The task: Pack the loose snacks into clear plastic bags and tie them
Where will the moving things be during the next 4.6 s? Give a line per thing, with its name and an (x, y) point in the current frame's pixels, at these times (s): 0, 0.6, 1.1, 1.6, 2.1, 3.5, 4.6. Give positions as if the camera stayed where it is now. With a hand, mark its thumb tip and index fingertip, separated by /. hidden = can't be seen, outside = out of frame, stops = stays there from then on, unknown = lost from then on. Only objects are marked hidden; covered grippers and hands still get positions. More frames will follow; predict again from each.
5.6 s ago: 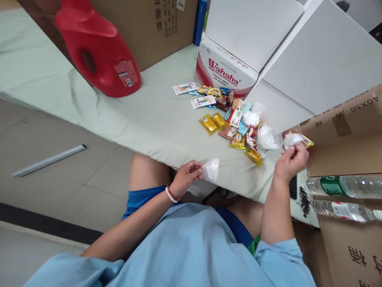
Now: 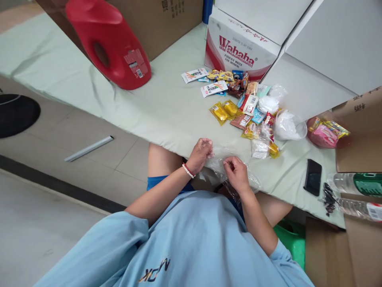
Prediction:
clear plastic wrapping sheet: (228, 163) (227, 165) (231, 164) (225, 153) (218, 154) (240, 143) (209, 162)
left hand: (215, 141)/(210, 143) (205, 152)/(205, 146) (213, 155)/(211, 158) (221, 150)/(215, 155) (219, 153)/(217, 154) (199, 134)/(198, 139) (183, 136)/(177, 132)
right hand: (226, 161)/(225, 165) (220, 160)/(219, 160) (221, 160)/(220, 162) (227, 153)/(228, 156) (220, 154)/(222, 155) (241, 150)/(243, 154) (237, 152)/(239, 154)

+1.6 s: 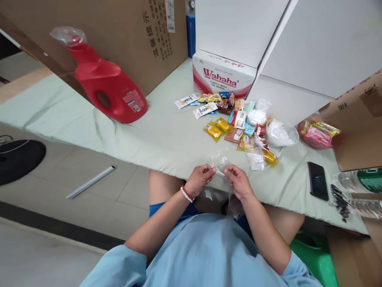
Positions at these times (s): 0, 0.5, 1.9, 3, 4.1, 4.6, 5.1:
clear plastic wrapping sheet: (222, 169) (216, 171) (236, 156) (208, 180) (223, 188) (223, 190) (225, 191)
small clear plastic piece: (255, 160) (255, 160) (255, 160) (255, 160) hidden (300, 116) hidden
left hand: (218, 167)/(213, 172) (217, 171)/(215, 171) (196, 154)/(195, 159) (180, 158)/(174, 156) (210, 167)/(210, 168) stops
right hand: (224, 169)/(226, 172) (217, 171)/(220, 172) (237, 164)/(241, 167) (234, 166)/(237, 168) (318, 176)/(315, 177) (306, 98)/(302, 105) unknown

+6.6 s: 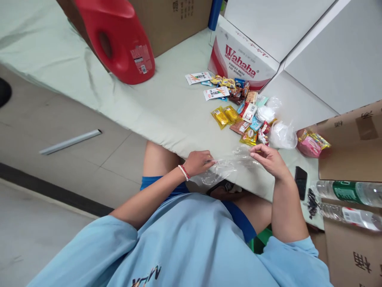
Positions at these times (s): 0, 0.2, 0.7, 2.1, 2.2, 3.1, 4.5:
clear plastic wrapping sheet: (230, 165) (226, 163) (215, 153) (217, 150) (216, 151) stops
brown chocolate bar packet: hidden hidden hidden (236, 96) (236, 96) (231, 92) (232, 147)
left hand: (215, 162)/(213, 161) (212, 147)/(209, 156) (193, 131)/(193, 135) (205, 144)/(204, 129) (205, 144)/(204, 128) (199, 143)/(203, 130) (198, 143)/(202, 130)
right hand: (250, 154)/(251, 152) (233, 169)/(234, 153) (239, 174)/(234, 173) (248, 159)/(245, 159) (240, 158)/(238, 152) (233, 96)/(232, 91) (231, 153)/(233, 144)

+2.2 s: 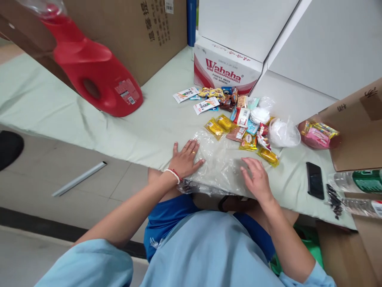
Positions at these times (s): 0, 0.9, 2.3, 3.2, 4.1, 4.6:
brown chocolate bar packet: (226, 104) (221, 101) (233, 158) (243, 131) (234, 105) (229, 148)
brown chocolate bar packet: hidden hidden (225, 105) (225, 105) (228, 108) (215, 160)
red and black snack packet: hidden hidden (218, 159) (249, 163) stops
left hand: (204, 159)/(201, 143) (197, 160)/(200, 145) stops
right hand: (242, 168)/(239, 161) (223, 104)/(222, 99) (232, 164)/(232, 153) (237, 139)/(243, 134) (231, 116)/(236, 108) (228, 158)/(231, 150)

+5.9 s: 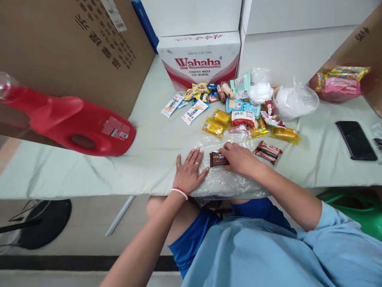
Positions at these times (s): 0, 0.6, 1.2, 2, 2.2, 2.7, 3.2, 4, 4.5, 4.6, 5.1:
clear plastic wrapping sheet: (227, 171) (227, 171) (232, 175) (231, 159) (229, 160) (233, 158) (232, 160) (226, 166) (226, 165) (233, 162) (232, 162)
brown chocolate bar packet: (219, 159) (223, 164) (231, 163) (231, 163) (231, 163) (233, 161) (233, 162) (226, 166) (226, 164) (232, 161) (229, 162)
left hand: (207, 167)/(204, 151) (201, 166)/(200, 152) (201, 192)/(205, 176) (205, 186)/(207, 171) (212, 183)/(221, 174) (225, 170)/(231, 160) (224, 165)/(228, 158) (202, 169)/(199, 175) (214, 164)/(213, 167) (227, 166)/(227, 167) (232, 179)/(239, 163)
right hand: (225, 165)/(221, 154) (233, 166)/(225, 158) (267, 189)/(257, 189) (251, 150)/(251, 153) (252, 147)/(250, 149) (232, 141)/(228, 136) (230, 150)/(229, 152) (234, 176)/(224, 174) (232, 175)/(223, 174) (233, 175)/(225, 175) (249, 164)/(248, 158)

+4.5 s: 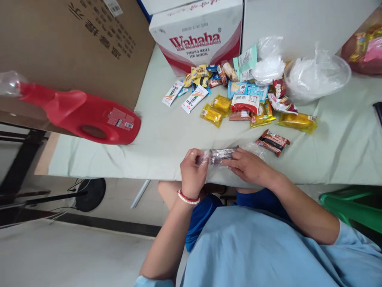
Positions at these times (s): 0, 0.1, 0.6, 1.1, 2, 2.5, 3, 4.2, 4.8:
clear plastic wrapping sheet: (222, 156) (229, 154) (230, 153) (215, 153) (296, 138) (337, 84) (376, 33) stops
brown chocolate bar packet: (223, 155) (229, 153) (226, 153) (216, 153) (295, 138) (336, 84) (376, 33) stops
crumpled clear plastic bag: (270, 47) (270, 47) (270, 47) (270, 47) (270, 47) (270, 47) (270, 47) (270, 47) (231, 135)
left hand: (210, 155)/(208, 158) (222, 158)/(223, 159) (230, 171)/(238, 155) (224, 178)/(233, 172) (232, 170)/(239, 162) (208, 157)/(208, 152) (208, 158)/(208, 153) (206, 159)/(208, 154) (204, 155)/(206, 153)
right hand: (229, 167)/(221, 165) (229, 167)/(222, 166) (250, 155)/(249, 149) (222, 150)/(220, 152) (311, 136)/(304, 128) unknown

